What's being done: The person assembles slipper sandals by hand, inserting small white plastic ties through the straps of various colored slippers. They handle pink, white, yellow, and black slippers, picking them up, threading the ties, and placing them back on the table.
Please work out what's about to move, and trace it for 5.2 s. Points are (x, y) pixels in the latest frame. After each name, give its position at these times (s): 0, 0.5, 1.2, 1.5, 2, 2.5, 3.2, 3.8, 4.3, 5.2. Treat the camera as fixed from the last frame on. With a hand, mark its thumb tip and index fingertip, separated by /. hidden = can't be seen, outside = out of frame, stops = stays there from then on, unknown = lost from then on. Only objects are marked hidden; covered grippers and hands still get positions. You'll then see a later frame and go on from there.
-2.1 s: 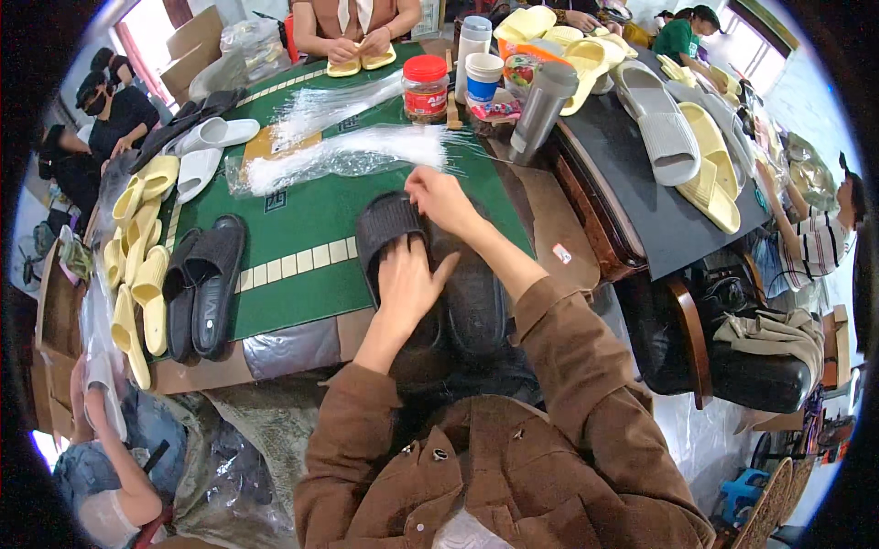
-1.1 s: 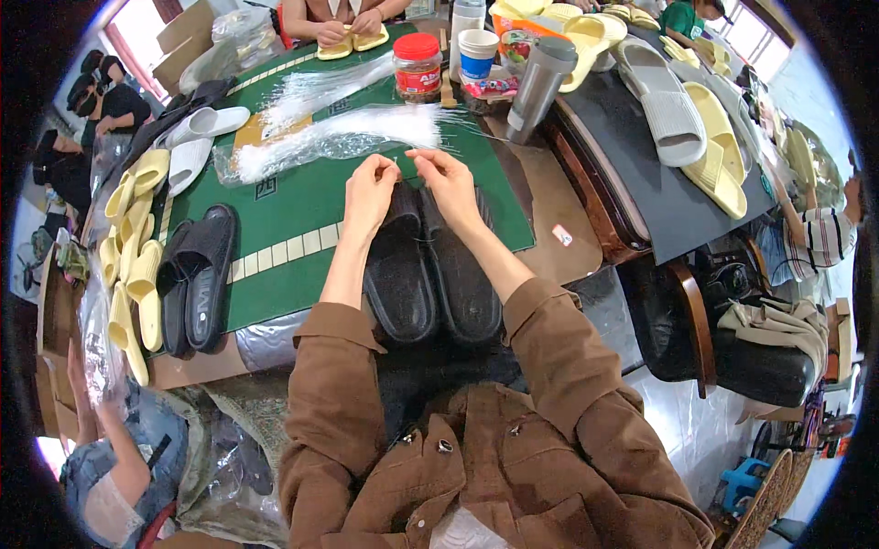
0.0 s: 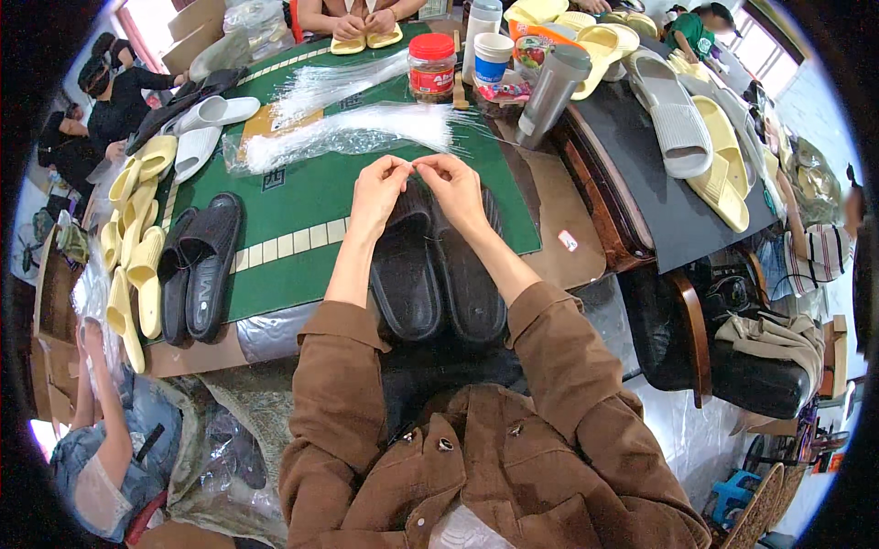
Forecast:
black slipper: (407, 268) (407, 268) (407, 268) (414, 264) (387, 239) (272, 260) (243, 259) (207, 262) (173, 260) (175, 259)
black slipper: (471, 268) (471, 268) (471, 268) (471, 268) (469, 259) (334, 266) (302, 261) (275, 254) (233, 263) (231, 264)
white slipper: (670, 113) (670, 113) (670, 113) (670, 113) (663, 115) (714, 150) (453, 220) (442, 219) (389, 253) (348, 294)
white slipper: hidden hidden hidden hidden hidden hidden (482, 210) (459, 236) (441, 258) (499, 263)
thin white plastic tie: (412, 166) (414, 170) (409, 163) (429, 178) (417, 179) hidden hidden hidden hidden hidden
left hand: (407, 167)/(412, 173) (411, 172)/(413, 180) (400, 166)/(402, 165) (426, 186)/(416, 170) (432, 237)/(444, 206) (298, 243)/(306, 209) (267, 243)/(257, 203) (238, 248)/(232, 213) (207, 254)/(189, 218) (318, 296)/(316, 242)
right hand: (422, 167)/(420, 163) (420, 167)/(419, 166) (423, 160)/(423, 145) (594, 134)/(594, 119) (699, 161)/(711, 139) (711, 221)/(735, 201) (482, 319)/(500, 267) (452, 266)/(448, 226) (389, 303)/(367, 262) (529, 248)/(492, 203)

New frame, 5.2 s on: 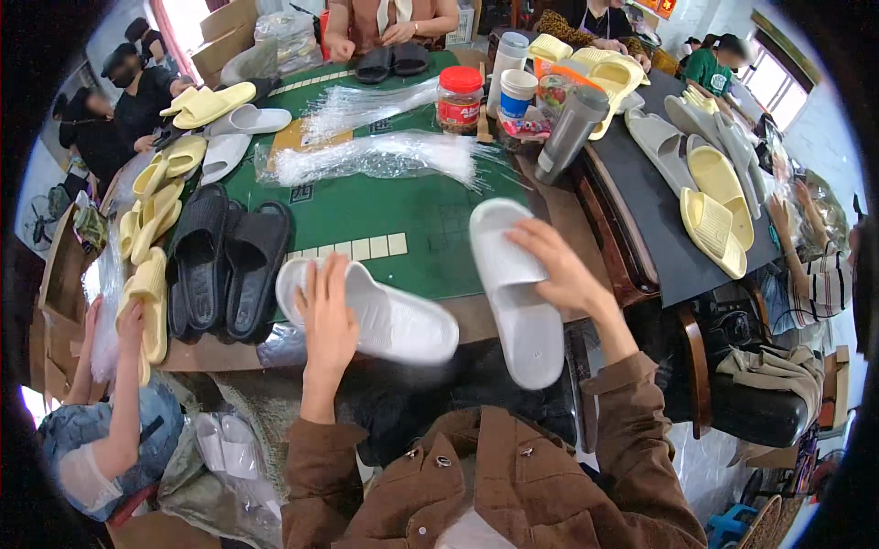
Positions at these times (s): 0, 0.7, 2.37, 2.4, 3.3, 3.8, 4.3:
white slipper: (368, 310) (413, 290) (412, 287) (412, 287) (406, 268) (405, 267) (409, 289)
white slipper: (516, 291) (476, 269) (476, 269) (476, 269) (477, 268) (478, 268) (476, 278)
left hand: (339, 309)/(343, 258) (449, 273)/(457, 231) (465, 347)/(479, 335) (453, 348)/(466, 337) (471, 288)/(428, 248) (462, 272)/(415, 216) (466, 290)/(431, 255)
right hand: (542, 279)/(511, 235) (493, 196)/(487, 172) (714, 335)/(686, 346) (726, 332)/(700, 340) (466, 267)/(464, 248) (460, 251)/(461, 248) (455, 263)/(459, 264)

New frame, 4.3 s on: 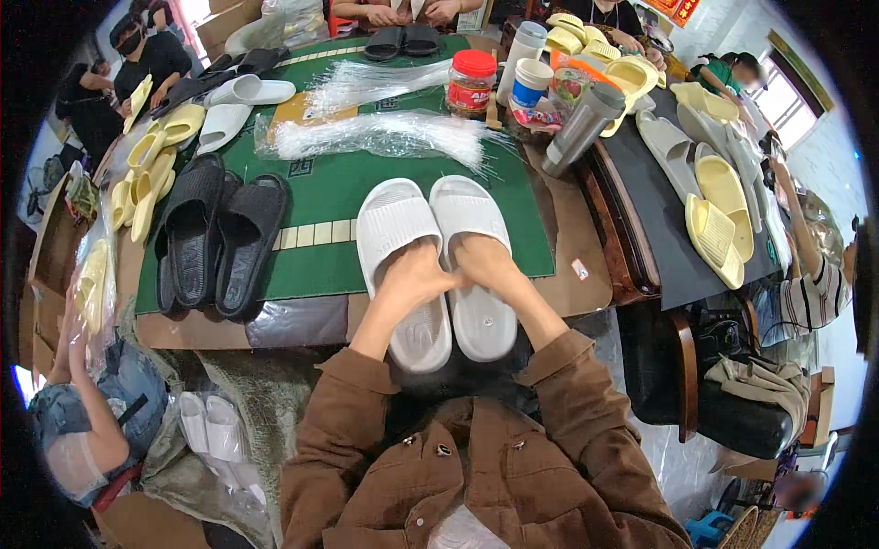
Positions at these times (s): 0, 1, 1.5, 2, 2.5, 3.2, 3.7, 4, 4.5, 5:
thin white plastic tie: hidden hidden hidden hidden (471, 204) (421, 176) (436, 175) (442, 172) (438, 163) (428, 173)
left hand: (465, 277)/(430, 239) (460, 276)/(431, 244) (462, 286)/(430, 255) (466, 258)/(432, 247) (457, 259)/(437, 255) (463, 257)/(440, 259) (467, 272)/(437, 264) (443, 276)/(440, 261) (437, 173)/(435, 171) (422, 172)/(426, 178)
right hand: (454, 249)/(458, 250) (460, 288)/(460, 252) (448, 294)/(457, 238) (459, 261)/(459, 239) (484, 198)/(481, 196) (417, 165)/(418, 166) (436, 165)/(435, 163) (444, 163)/(444, 164) (445, 162)/(445, 159) (437, 176)/(437, 171)

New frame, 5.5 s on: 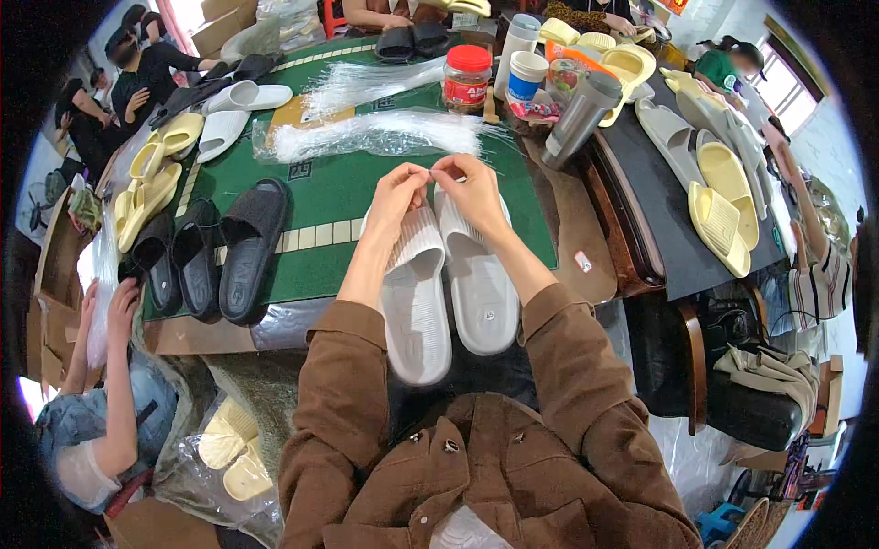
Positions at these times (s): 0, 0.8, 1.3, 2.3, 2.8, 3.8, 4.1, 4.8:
white slipper: (412, 288) (412, 288) (412, 288) (412, 288) (412, 288) (402, 277) (409, 274) (265, 264)
white slipper: (479, 270) (479, 270) (479, 270) (479, 270) (479, 270) (482, 265) (473, 268) (324, 241)
yellow slipper: (718, 231) (718, 231) (715, 227) (659, 219) (659, 225) (573, 270) (518, 258) (438, 262)
yellow slipper: (728, 187) (728, 187) (728, 187) (716, 208) (669, 178) (614, 230) (556, 231) (498, 250)
left hand: (423, 173)/(428, 180) (415, 174)/(420, 179) (418, 179)/(422, 186) (421, 179)/(424, 185) (420, 181)/(423, 182) (473, 294)/(466, 257) (459, 276)/(452, 245) (298, 249)/(297, 222)
right hand: (436, 174)/(437, 169) (502, 174)/(498, 161) (724, 221)/(723, 226) (703, 225)/(715, 216) (690, 209)/(680, 195) (615, 253)/(616, 238) (553, 240)/(555, 241) (464, 242)/(480, 245)

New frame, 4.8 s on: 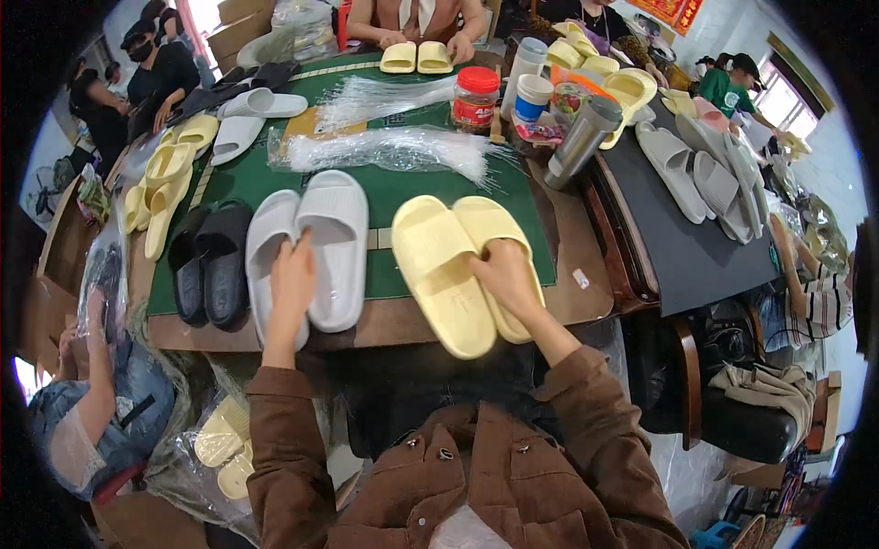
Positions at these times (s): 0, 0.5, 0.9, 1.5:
white slipper: (275, 268) (231, 274) stops
white slipper: (332, 250) (278, 247) stops
yellow slipper: (442, 274) (396, 270) (400, 270) (414, 275)
yellow slipper: (500, 264) (464, 255) stops
left hand: (307, 255)/(307, 229) (258, 266)/(250, 244) (428, 240)/(423, 208) (463, 247)/(459, 219)
right hand: (468, 256)/(483, 260) (441, 253)/(443, 243) (488, 174)/(485, 160) (498, 150)/(499, 147)

